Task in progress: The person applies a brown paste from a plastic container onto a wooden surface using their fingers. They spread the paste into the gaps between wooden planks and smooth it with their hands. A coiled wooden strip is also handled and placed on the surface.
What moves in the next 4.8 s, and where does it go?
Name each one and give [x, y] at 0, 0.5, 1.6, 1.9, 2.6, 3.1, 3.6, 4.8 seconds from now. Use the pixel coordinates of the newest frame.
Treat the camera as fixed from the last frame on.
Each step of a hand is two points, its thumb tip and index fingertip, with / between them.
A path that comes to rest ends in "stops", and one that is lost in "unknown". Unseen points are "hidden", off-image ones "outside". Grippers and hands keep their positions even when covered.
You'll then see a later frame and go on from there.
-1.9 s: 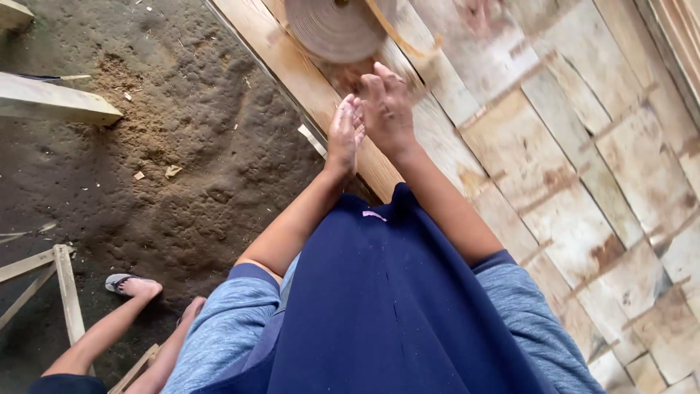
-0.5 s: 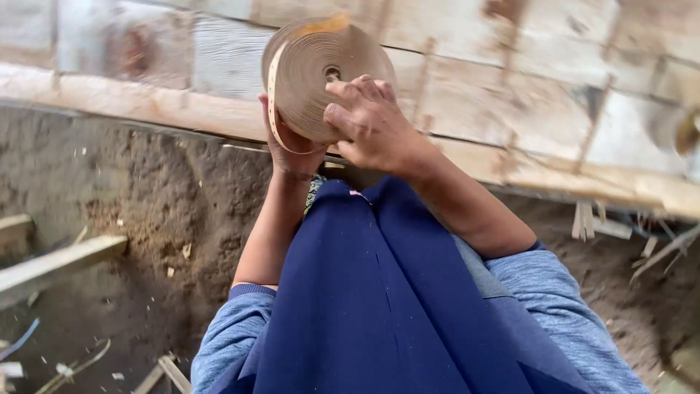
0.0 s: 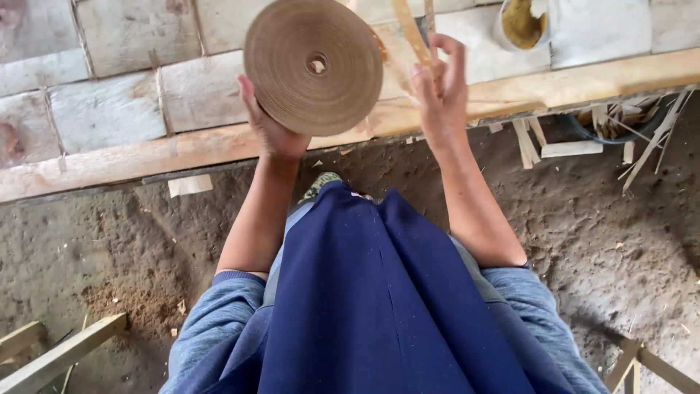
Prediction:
large roll of brown paper tape: [314, 66] [413, 118] [433, 79] [418, 83] [405, 110] [399, 90] [384, 103] [330, 70]
long perforated strip of brown tape: [413, 38] [462, 47] [434, 18] [454, 6] [445, 23] [456, 51] [441, 22] [431, 46]
left hand: [242, 79]/[280, 48] [373, 107]/[393, 116] [396, 57]/[445, 74] [393, 96]/[406, 70] [407, 84]/[414, 105] [389, 82]/[406, 80] [415, 86]/[421, 85] [282, 71]/[309, 56]
right hand: [415, 70]/[427, 48] [480, 43]/[446, 80] [446, 18]/[465, 33] [480, 9]/[470, 14] [420, 69]/[418, 72] [471, 27]/[472, 35] [425, 85]/[415, 78] [399, 83]/[418, 47]

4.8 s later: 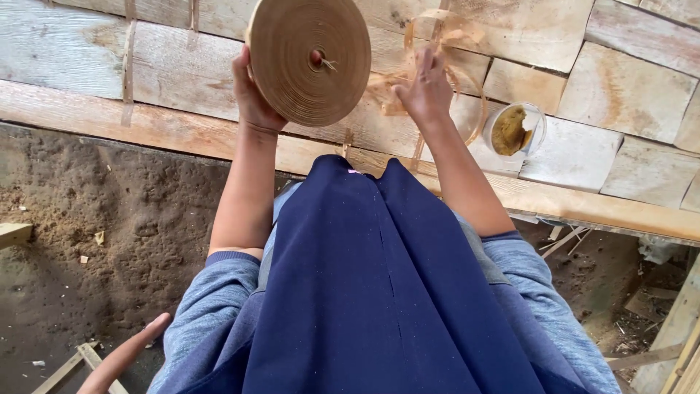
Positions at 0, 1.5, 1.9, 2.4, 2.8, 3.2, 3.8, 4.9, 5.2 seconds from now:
long perforated strip of brown tape: [440, 55] [425, 109] [500, 119] [534, 126] [521, 128] [564, 117] [553, 120] [553, 114] [541, 83]
round plastic container with yellow-brown contents: [514, 130] [514, 130] [514, 130] [514, 130] [514, 130] [522, 121] [513, 122] [581, 131] [572, 138]
left hand: [246, 49]/[288, 34] [324, 42]/[318, 14] [467, 145]/[467, 144] [494, 140]/[481, 159] [503, 139]/[491, 162] [516, 138]/[501, 157] [518, 127]/[507, 149] [539, 74]/[550, 73] [539, 103]/[535, 117]
right hand: [393, 85]/[424, 52] [449, 56]/[451, 41] [579, 92]/[573, 81] [659, 111]/[661, 98] [611, 116]/[641, 114] [492, 151]/[517, 120] [479, 148]/[508, 118] [542, 143]/[575, 116] [582, 109]/[531, 92]

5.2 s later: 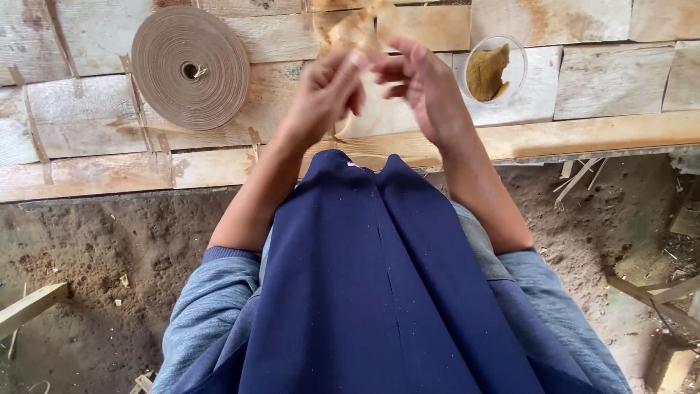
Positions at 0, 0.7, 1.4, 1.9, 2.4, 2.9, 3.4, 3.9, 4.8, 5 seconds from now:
long perforated strip of brown tape: [355, 33] [326, 81] [349, 80] [355, 80] [359, 77] [377, 43] [368, 73] [363, 90] [356, 113] [355, 112]
left hand: [360, 57]/[374, 71] [280, 62]/[255, 10] [369, 24]/[376, 29] [375, 36]/[381, 40] [376, 31]/[384, 34] [376, 25]/[389, 24] [362, 52]/[387, 32] outside outside [376, 0]/outside
right hand: [419, 47]/[387, 41] [419, 30]/[413, 21] [411, 42]/[430, 15] [395, 36]/[417, 4] [395, 35]/[418, 3] [398, 23]/[411, 7] [383, 51]/[384, 56] [382, 76]/[385, 84] [384, 81]/[385, 88] [383, 81]/[383, 88]

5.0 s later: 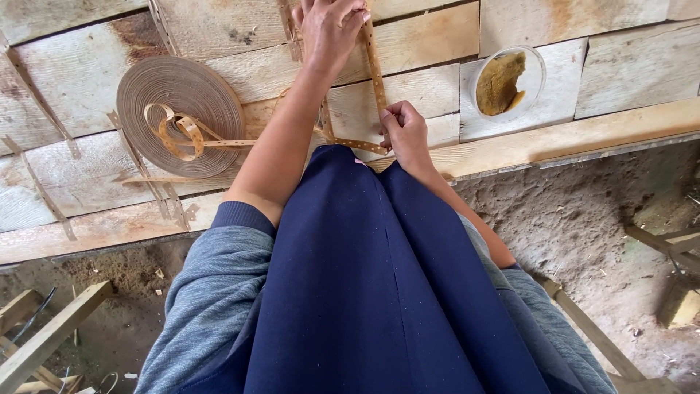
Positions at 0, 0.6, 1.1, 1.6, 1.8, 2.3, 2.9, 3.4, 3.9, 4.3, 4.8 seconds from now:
long perforated strip of brown tape: [355, 143] [354, 145] [354, 147] [357, 147] [357, 147] [356, 147] [347, 143] [244, 144] [247, 140] stops
left hand: [366, 13]/[361, 8] [361, 16]/[358, 15] [362, 30]/[372, 16] [371, 44]/[375, 17] [372, 52]/[373, 15] [383, 90]/[373, 17] [380, 96]/[375, 16] [378, 84]/[362, 3] [377, 83]/[363, 4] [371, 92]/[366, 7] [379, 97]/[369, 4]
right hand: [382, 112]/[383, 119] [382, 112]/[381, 117] [380, 109]/[381, 120] [378, 111]/[382, 122] [380, 112]/[382, 123] [381, 113]/[383, 124] [372, 117]/[375, 121] [381, 56]/[419, 24] [364, 20]/outside [362, 10]/outside [362, 84]/[415, 44]

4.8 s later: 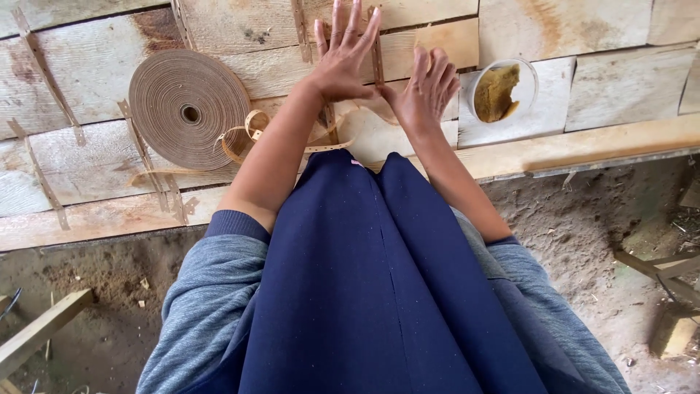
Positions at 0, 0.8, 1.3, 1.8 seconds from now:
long perforated strip of brown tape: [257, 134] [273, 169] [340, 177] [487, 154]
left hand: [383, 98]/[377, 10] [448, 118]/[445, 119] [520, 97]/[520, 86] [454, 43]/[437, 27]
right hand: [367, 86]/[419, 50] [447, 129]/[438, 108] [458, 145]/[465, 141] [552, 120]/[552, 119]

